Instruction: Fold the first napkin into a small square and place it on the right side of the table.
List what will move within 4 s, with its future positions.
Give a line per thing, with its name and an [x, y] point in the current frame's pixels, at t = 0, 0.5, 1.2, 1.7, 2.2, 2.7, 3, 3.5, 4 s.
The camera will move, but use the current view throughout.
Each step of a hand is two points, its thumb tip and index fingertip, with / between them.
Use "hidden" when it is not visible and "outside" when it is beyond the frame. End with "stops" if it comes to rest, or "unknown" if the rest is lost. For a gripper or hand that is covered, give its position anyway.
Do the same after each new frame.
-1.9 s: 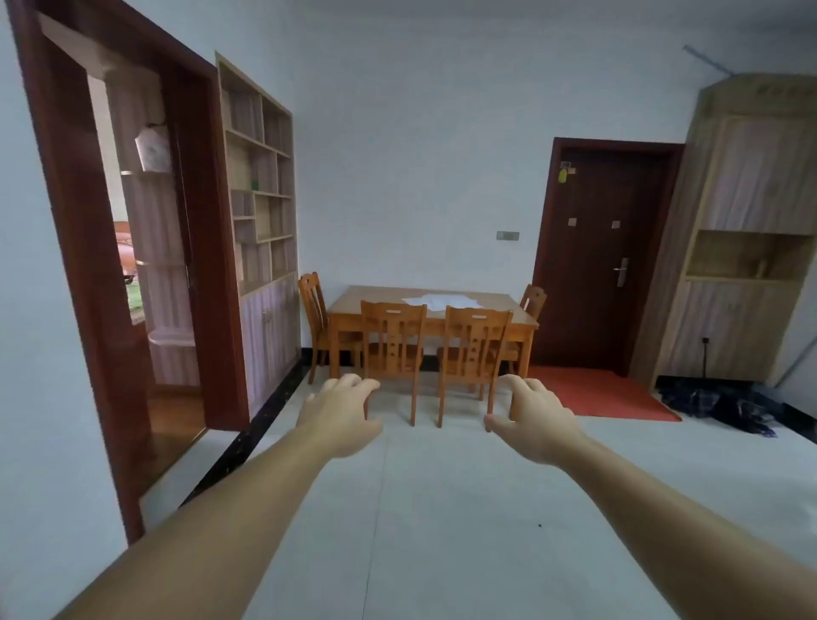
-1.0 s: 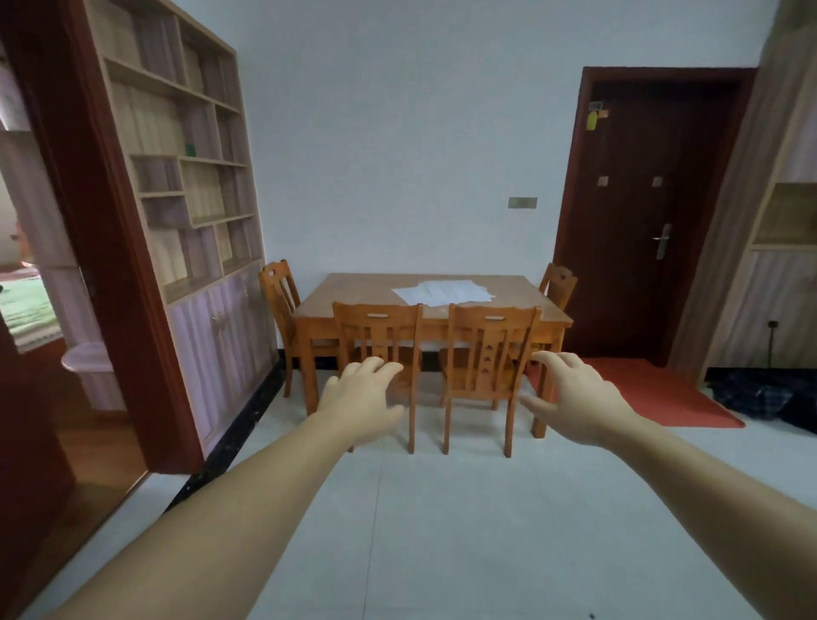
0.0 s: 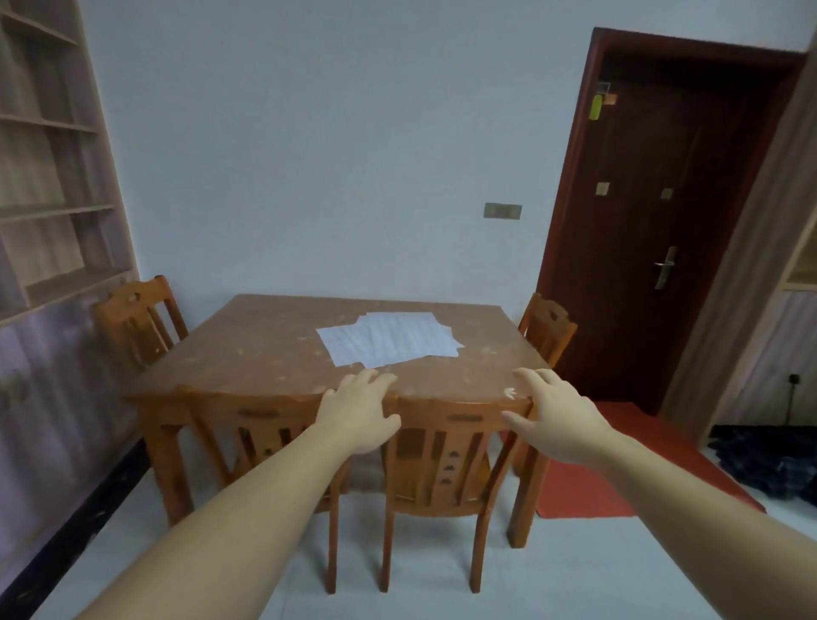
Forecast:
white checked napkin: [403, 335] [403, 335] [403, 335] [403, 335] [406, 338] [413, 348] [424, 356] [424, 364] [427, 369]
left hand: [399, 411]/[395, 370] [445, 336]/[440, 316] [423, 311]/[417, 299] [398, 336]/[390, 329] [398, 341]/[390, 333] [405, 353]/[396, 345] [413, 359]/[404, 352] [412, 354]/[406, 348] [412, 359]/[410, 363]
right hand: [500, 405]/[511, 364] [503, 332]/[508, 315] [460, 306]/[463, 295] [427, 333]/[431, 328] [414, 341]/[420, 334] [423, 350]/[427, 344] [433, 358]/[436, 353] [424, 352]/[423, 348] [432, 358]/[429, 359]

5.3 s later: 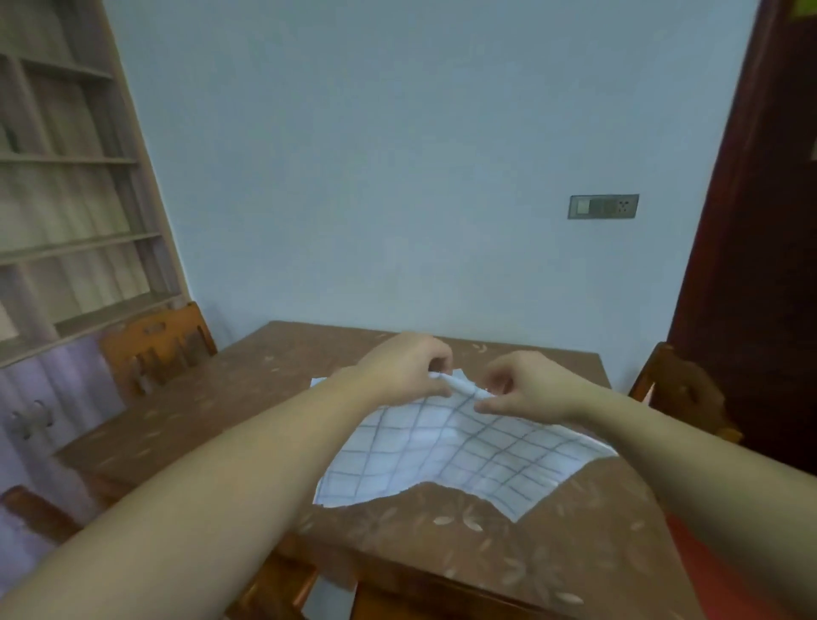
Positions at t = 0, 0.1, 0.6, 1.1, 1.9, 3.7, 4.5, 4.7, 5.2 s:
white checked napkin: [453, 445] [449, 451] [376, 520] [279, 614] [370, 613] [485, 595] [458, 596] [438, 584] [397, 587]
left hand: [452, 390]/[442, 380] [448, 396]/[441, 379] [371, 405]/[361, 405] [337, 439]/[341, 463] [379, 325]/[373, 345] [321, 392]/[419, 475] [328, 450]/[339, 428] [310, 442]/[319, 420] [297, 458]/[288, 440]
right hand: [476, 404]/[491, 402] [472, 400]/[500, 407] [448, 458]/[469, 469] [348, 503]/[365, 516] outside [656, 435]/[585, 447] [607, 477]/[612, 461] [597, 428]/[598, 421] [557, 517]/[557, 472]

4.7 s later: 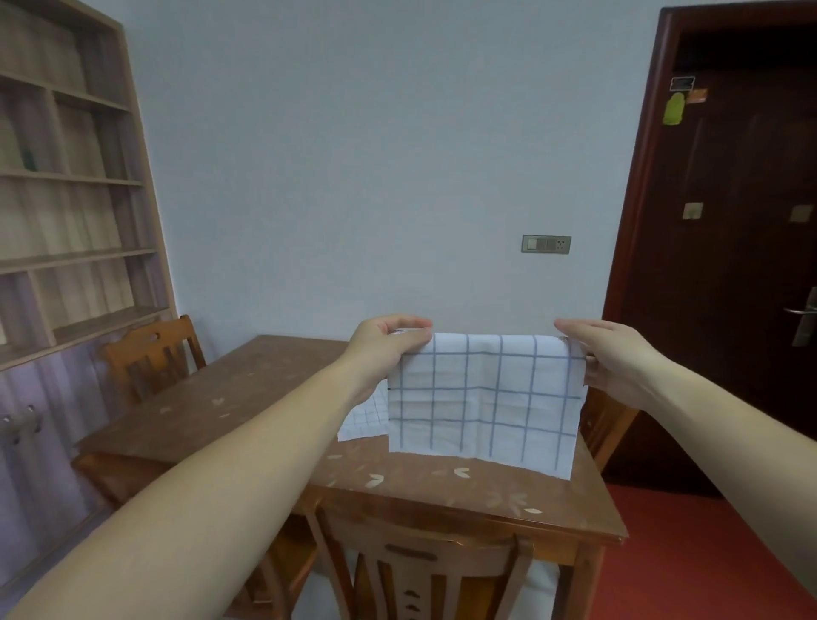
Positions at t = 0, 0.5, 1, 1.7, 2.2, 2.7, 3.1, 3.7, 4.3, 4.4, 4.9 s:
white checked napkin: [485, 401] [469, 399] [465, 399] [480, 385] [489, 378] [495, 389] [495, 397] [485, 398] [511, 390] [516, 398] [503, 352]
left hand: [432, 333]/[434, 326] [426, 341]/[422, 333] [434, 333]/[426, 334] [423, 330]/[422, 331] [416, 340]/[411, 347] [502, 299]/[499, 323] [491, 279]/[487, 316] [472, 263]/[461, 303] [486, 327]/[439, 343] [485, 324]/[439, 340] [451, 301]/[420, 334]
right hand: [550, 324]/[551, 328] [537, 354]/[536, 342] [548, 353]/[547, 359] [564, 334]/[561, 319] [556, 312]/[551, 321] [522, 277]/[515, 286] [524, 286]/[549, 319] [513, 285]/[521, 310] [536, 282]/[558, 316] [554, 268]/[564, 311] [521, 318]/[521, 331]

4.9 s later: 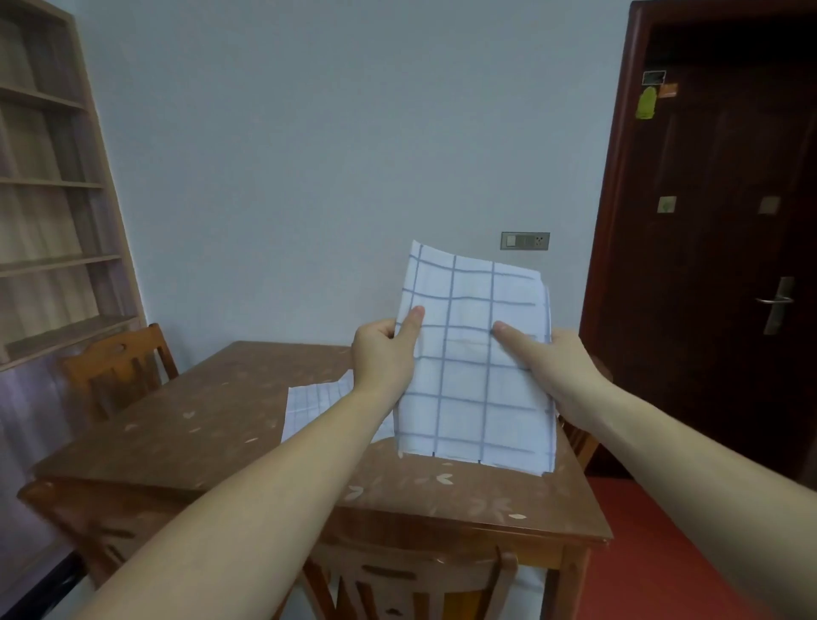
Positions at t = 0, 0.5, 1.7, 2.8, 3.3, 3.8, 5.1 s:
white checked napkin: [475, 362] [479, 358] [494, 376] [475, 422] [482, 430] [458, 408] [468, 343]
left hand: [419, 308]/[385, 346] [427, 328]/[383, 358] [406, 347]/[409, 342] [457, 344]/[460, 335] [447, 317]/[414, 355] [422, 303]/[387, 344] [445, 355]/[455, 356]
right hand: [493, 325]/[495, 337] [511, 314]/[535, 354] [543, 349]/[537, 350] [461, 340]/[468, 365] [466, 322]/[488, 359] [470, 344]/[502, 384] [502, 355]/[484, 363]

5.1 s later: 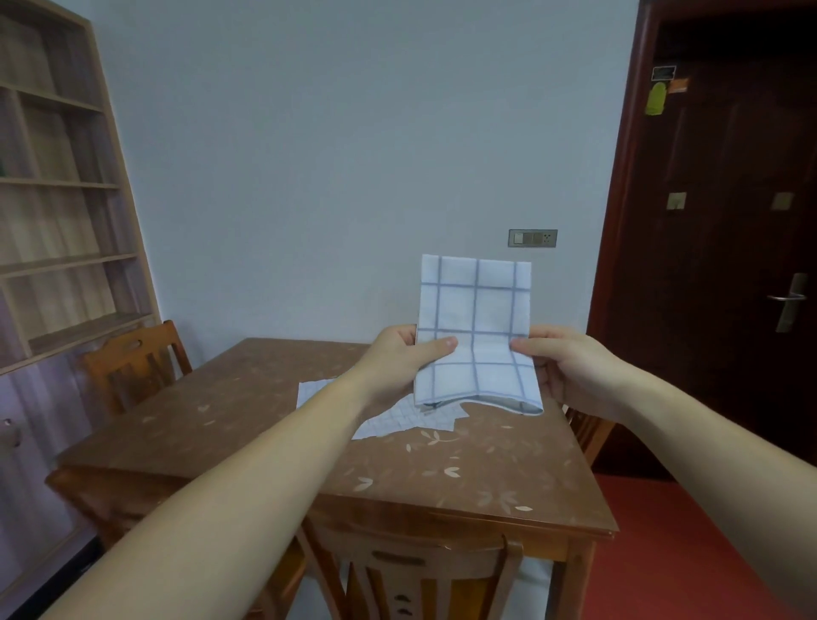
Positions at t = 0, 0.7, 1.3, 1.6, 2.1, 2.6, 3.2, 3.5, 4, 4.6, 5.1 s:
white checked napkin: [475, 335] [473, 373] [479, 370] [470, 353] [474, 385] [493, 382] [640, 437] [651, 424] [619, 384] [591, 379] [550, 373]
left hand: [453, 346]/[462, 347] [435, 322]/[450, 353] [449, 323]/[451, 340] [431, 311]/[431, 333] [438, 315]/[440, 329] [474, 330]/[454, 370] [612, 413]/[617, 446] [624, 407]/[633, 432] [616, 399]/[620, 397] [599, 391]/[597, 390] [561, 382]/[557, 381]
right hand: [507, 346]/[490, 353] [513, 343]/[492, 362] [496, 326]/[508, 363] [503, 322]/[488, 356] [502, 337]/[523, 375] [496, 369]/[484, 377] [672, 417]/[675, 448] [669, 432]/[668, 451] [638, 390]/[637, 397] [614, 380]/[612, 381] [568, 371]/[566, 371]

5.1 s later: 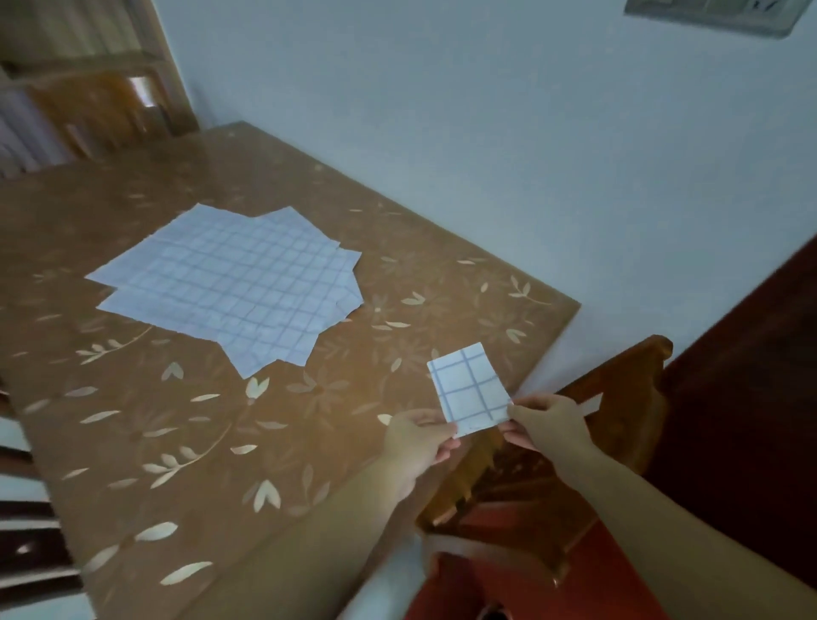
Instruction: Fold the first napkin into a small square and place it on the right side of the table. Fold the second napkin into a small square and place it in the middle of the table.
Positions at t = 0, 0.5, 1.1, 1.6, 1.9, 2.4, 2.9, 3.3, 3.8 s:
white checked napkin: [470, 387] [459, 361] stops
white checked napkin: [223, 271] [223, 271] [223, 271] [223, 271] [223, 271] [223, 271] [223, 271] [250, 269] [254, 300]
left hand: [455, 427]/[451, 417] [455, 380]/[455, 372] [356, 379]/[356, 379] [84, 432]/[104, 395] [66, 381]/[82, 350] [151, 314]/[162, 295] [203, 292]/[197, 275] [197, 294]/[198, 283] [188, 312]/[202, 304]
right hand: [509, 409]/[505, 406] [493, 368]/[491, 369] [471, 352]/[474, 350] [246, 407]/[266, 403] [213, 370]/[242, 353] [222, 342]/[256, 326] [240, 305]/[271, 288] [250, 301]/[250, 309] [228, 335]/[227, 344]

